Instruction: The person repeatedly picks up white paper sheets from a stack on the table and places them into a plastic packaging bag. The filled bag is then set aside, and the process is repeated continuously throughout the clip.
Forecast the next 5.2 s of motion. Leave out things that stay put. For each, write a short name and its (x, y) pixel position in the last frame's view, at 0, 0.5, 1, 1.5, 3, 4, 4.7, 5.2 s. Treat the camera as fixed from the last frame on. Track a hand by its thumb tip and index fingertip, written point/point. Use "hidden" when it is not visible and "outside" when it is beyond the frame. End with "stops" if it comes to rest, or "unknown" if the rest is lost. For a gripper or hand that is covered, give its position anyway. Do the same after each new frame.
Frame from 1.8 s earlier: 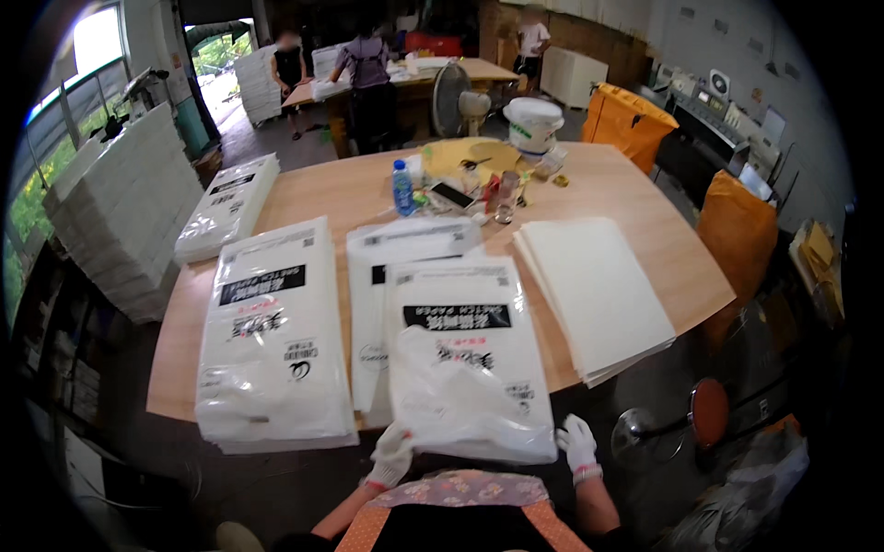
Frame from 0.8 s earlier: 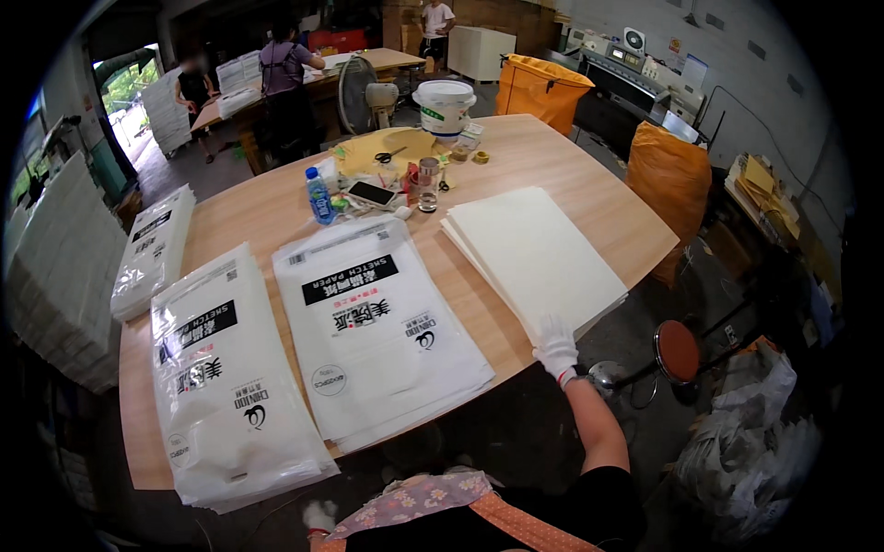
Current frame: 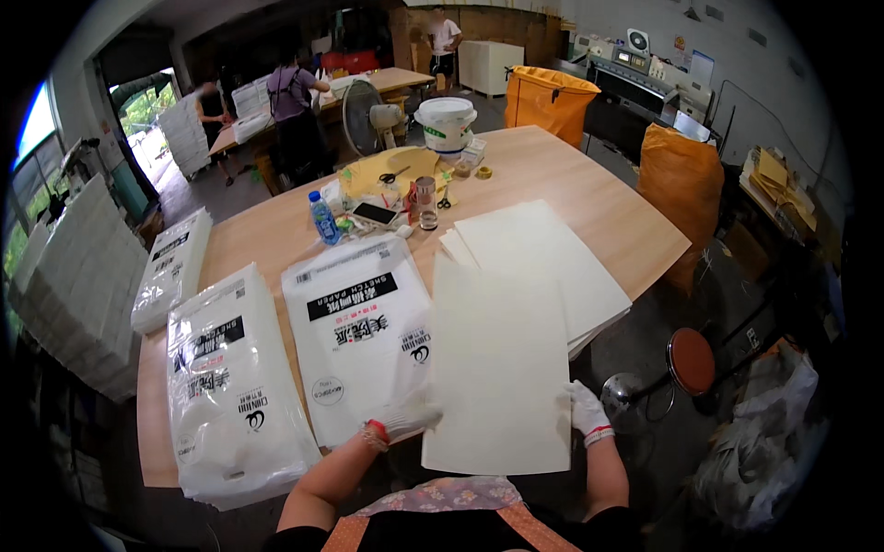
white paper sheets: (499, 363) (503, 372) (435, 430) (435, 399) hidden hidden hidden hidden
printed plastic sketch paper bag: (366, 334) (362, 336) (364, 332) (362, 335) (403, 378) (232, 381) stops
white paper sheets: (555, 262) (555, 262) (555, 262) (555, 262) (555, 262) (555, 262) (504, 365) (507, 374)
left hand: (449, 419)/(452, 403) (392, 403)/(384, 395) (392, 349)/(396, 349) (407, 310)/(414, 305) (363, 466)/(366, 467) (318, 499)/(322, 498) (452, 402)/(455, 397) (439, 409)/(436, 395)
right hand: (568, 387)/(555, 387) (519, 415)/(522, 406) (498, 493)/(517, 487) (506, 487)/(518, 476) (514, 424)/(511, 416) (514, 369)/(516, 334) (545, 392)/(542, 389) (524, 399)/(526, 397)

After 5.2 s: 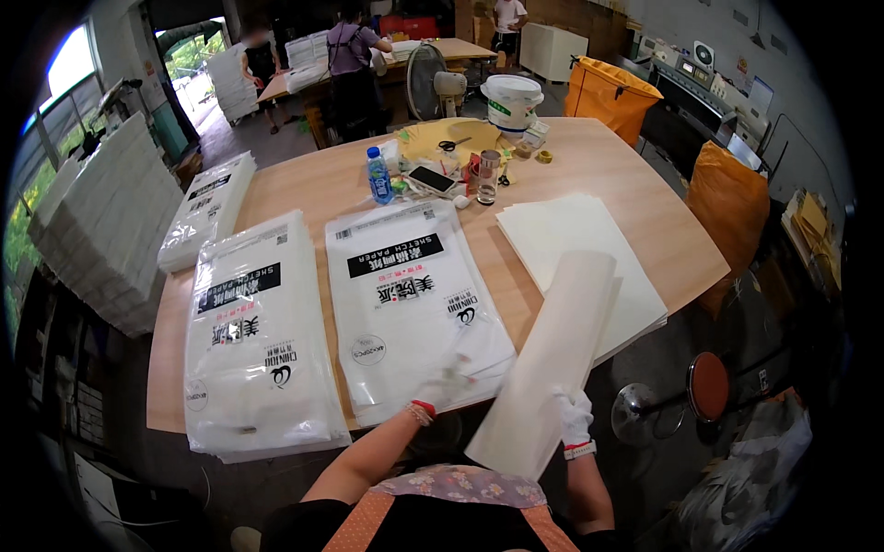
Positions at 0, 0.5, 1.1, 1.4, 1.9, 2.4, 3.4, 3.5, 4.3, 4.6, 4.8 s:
white paper sheets: (550, 364) (516, 397) (507, 377) (468, 336) hidden hidden hidden hidden hidden hidden hidden
printed plastic sketch paper bag: (413, 297) (407, 299) (447, 305) (446, 316) (457, 367) (448, 354) (419, 301) stops
white paper sheets: (608, 262) (608, 262) (608, 262) (608, 262) (608, 262) (608, 262) (608, 262) (588, 270) (579, 302) (563, 341) (541, 364)
left hand: (475, 388)/(474, 373) (442, 337)/(444, 342) (545, 359)/(554, 346) (492, 415)/(494, 399) (400, 470)/(398, 460) (388, 434)/(397, 430) (389, 452)/(387, 449) (404, 445)/(401, 441) (475, 397)/(477, 395) (493, 352)/(502, 354) (474, 390)/(479, 379)
right hand: (559, 393)/(561, 390) (538, 458)/(553, 451) (528, 400)/(533, 392) (542, 360)/(546, 340) (549, 440)/(552, 416) (523, 413)/(521, 407) (587, 354)/(595, 334) (588, 352)/(596, 333) (558, 370)/(554, 358) (538, 424)/(541, 404) (591, 395)/(588, 390)

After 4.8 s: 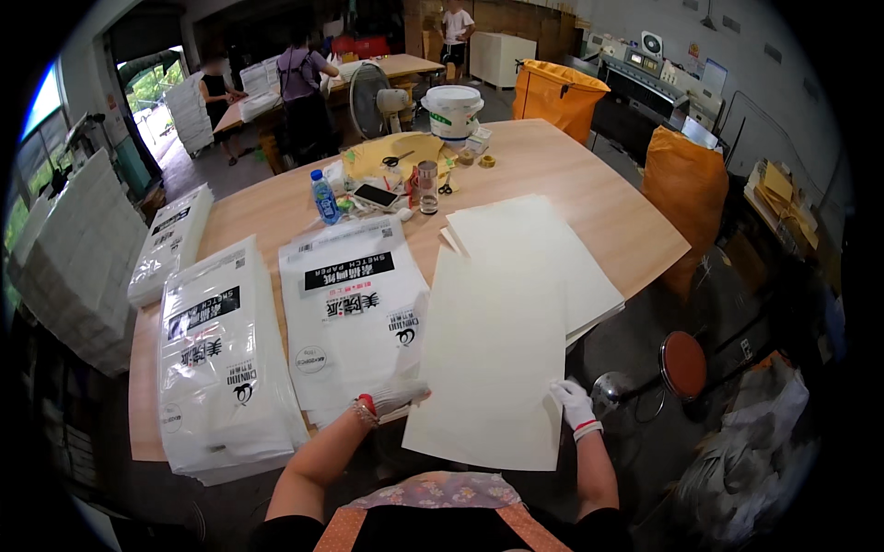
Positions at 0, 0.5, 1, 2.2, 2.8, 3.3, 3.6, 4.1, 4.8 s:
white paper sheets: (490, 362) (515, 365) (450, 404) hidden hidden hidden hidden hidden hidden
printed plastic sketch paper bag: hidden hidden (374, 316) (404, 374) (394, 359) (219, 345) stops
white paper sheets: (547, 254) (547, 254) (547, 254) (547, 254) (547, 254) (547, 254) (547, 254) (537, 260) (503, 362)
left hand: (428, 394)/(434, 383) (378, 381)/(373, 370) (390, 337)/(395, 340) (353, 462)/(352, 454) (343, 430)/(343, 431) (161, 437)/(165, 426) (266, 492)/(268, 486) (410, 435)/(409, 430) (466, 419)/(463, 397)
right hand: (554, 388)/(551, 384) (525, 399)/(529, 391) (509, 468)/(512, 465) (503, 420)/(498, 392) (478, 411)/(474, 408) (290, 427)/(297, 432) (446, 374)/(451, 351) (539, 332)/(553, 311) (546, 390)/(531, 390)

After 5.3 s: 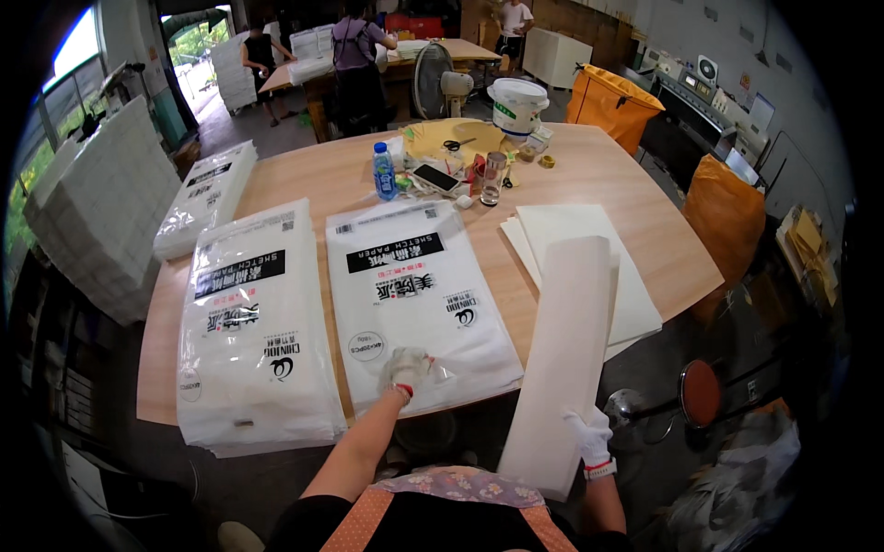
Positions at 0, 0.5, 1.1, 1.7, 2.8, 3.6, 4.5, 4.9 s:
white paper sheets: (564, 366) (479, 399) (460, 345) hidden hidden hidden hidden hidden
printed plastic sketch paper bag: (416, 295) (414, 280) (447, 323) (437, 363) (252, 319) stops
white paper sheets: (619, 273) (619, 273) (619, 273) (619, 273) (619, 273) (578, 352) (527, 378) (493, 423)
printed plastic sketch paper bag: hidden hidden (408, 300) (408, 300) (408, 300) (408, 300) (409, 298) (423, 289)
left hand: (433, 359)/(427, 357) (438, 230)/(445, 234) (497, 415)/(502, 394) (382, 470)/(383, 473) (255, 469)/(254, 465) (491, 379)/(495, 366) (441, 357)/(437, 353) (456, 264)/(458, 269)
right hand: (568, 412)/(570, 403) (529, 458)/(547, 454) (535, 368)/(535, 362) (547, 440)/(555, 441) (486, 360)/(492, 335) (571, 385)/(556, 380) (555, 439)/(561, 430) (539, 473)/(559, 468)

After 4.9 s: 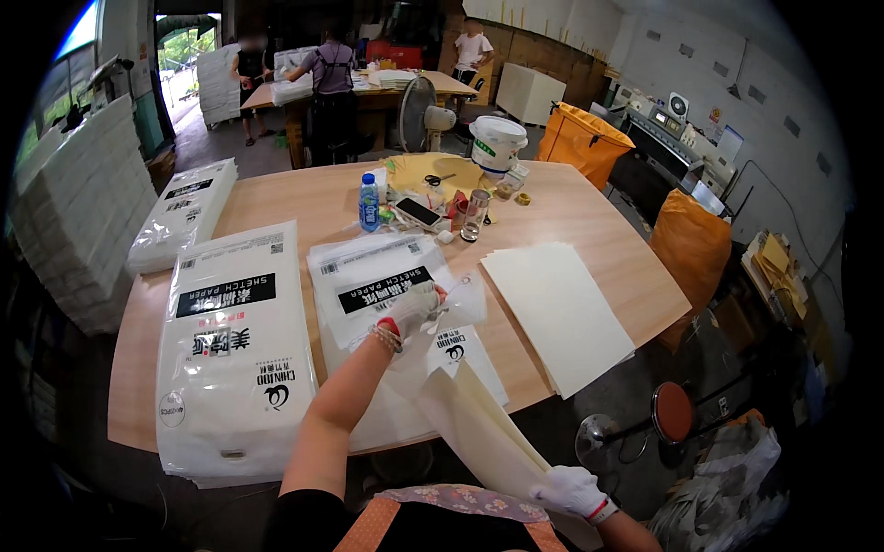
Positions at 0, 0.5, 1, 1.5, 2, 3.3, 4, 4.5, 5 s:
white paper sheets: (495, 446) (484, 414) (495, 394) (443, 385) hidden hidden hidden hidden hidden
printed plastic sketch paper bag: (406, 322) (396, 320) (460, 334) (423, 348) (423, 379) (242, 348) stops
white paper sheets: (558, 310) (558, 310) (558, 310) (558, 310) (558, 310) (558, 310) (516, 388) (521, 394) (488, 431)
left hand: (442, 298)/(443, 303) (422, 324)/(423, 331) (554, 397)/(558, 387) (382, 435)/(379, 424) (366, 483)/(366, 482) (354, 487)/(353, 480) (476, 417)/(480, 407) (426, 407)/(418, 396) (416, 365)/(417, 368)
right hand: (534, 490)/(551, 484) (519, 468)/(531, 465) (525, 413)/(534, 406) (530, 397)/(526, 378) (532, 458)/(527, 440) (564, 387)/(571, 368) (561, 405)/(556, 401) (533, 417)/(537, 418) (528, 478)/(534, 473)

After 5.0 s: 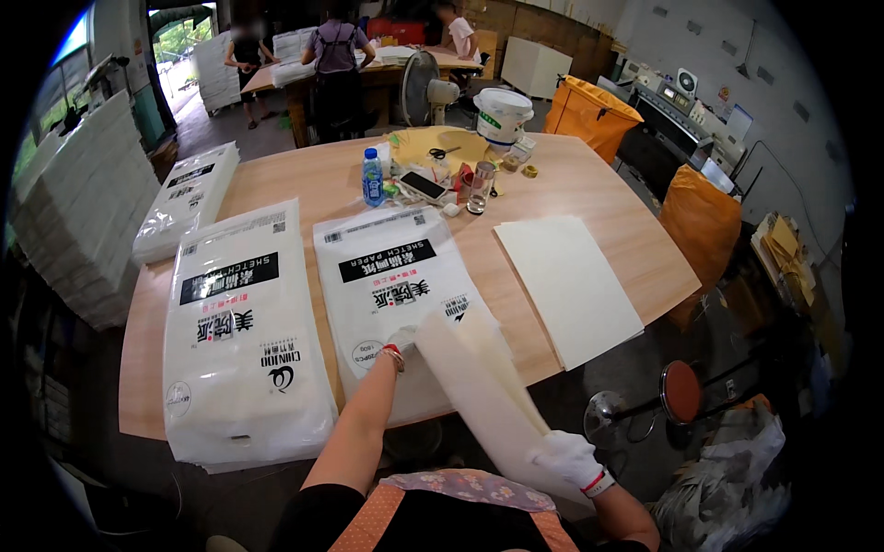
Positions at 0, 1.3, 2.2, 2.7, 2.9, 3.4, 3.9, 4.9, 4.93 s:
white paper sheets: (495, 407) (459, 364) hidden hidden hidden hidden hidden hidden hidden
printed plastic sketch paper bag: (401, 301) (423, 273) (439, 349) (227, 313) (245, 315) (239, 325) stops
white paper sheets: (569, 286) (569, 286) (569, 286) (569, 286) (569, 286) (569, 286) (589, 301) (570, 369) (563, 375)
printed plastic sketch paper bag: hidden (425, 338) (425, 338) (425, 338) (425, 338) (425, 338) (425, 338) (431, 306) (425, 307)
left hand: (421, 340)/(423, 343) (414, 346)/(407, 326) (392, 443)/(393, 441) (158, 435)/(156, 421) (185, 417)/(186, 412) (414, 400)/(409, 382) (512, 372)/(517, 369) (430, 378)/(424, 379) (429, 373)/(426, 374)
right hand: (534, 457)/(540, 451) (517, 301)/(518, 290) (544, 412)/(544, 411) (350, 402)/(339, 407) (328, 422)/(327, 417) (559, 370)/(568, 338) (559, 371)/(556, 370) (573, 421)/(575, 410) (570, 427)/(572, 415)

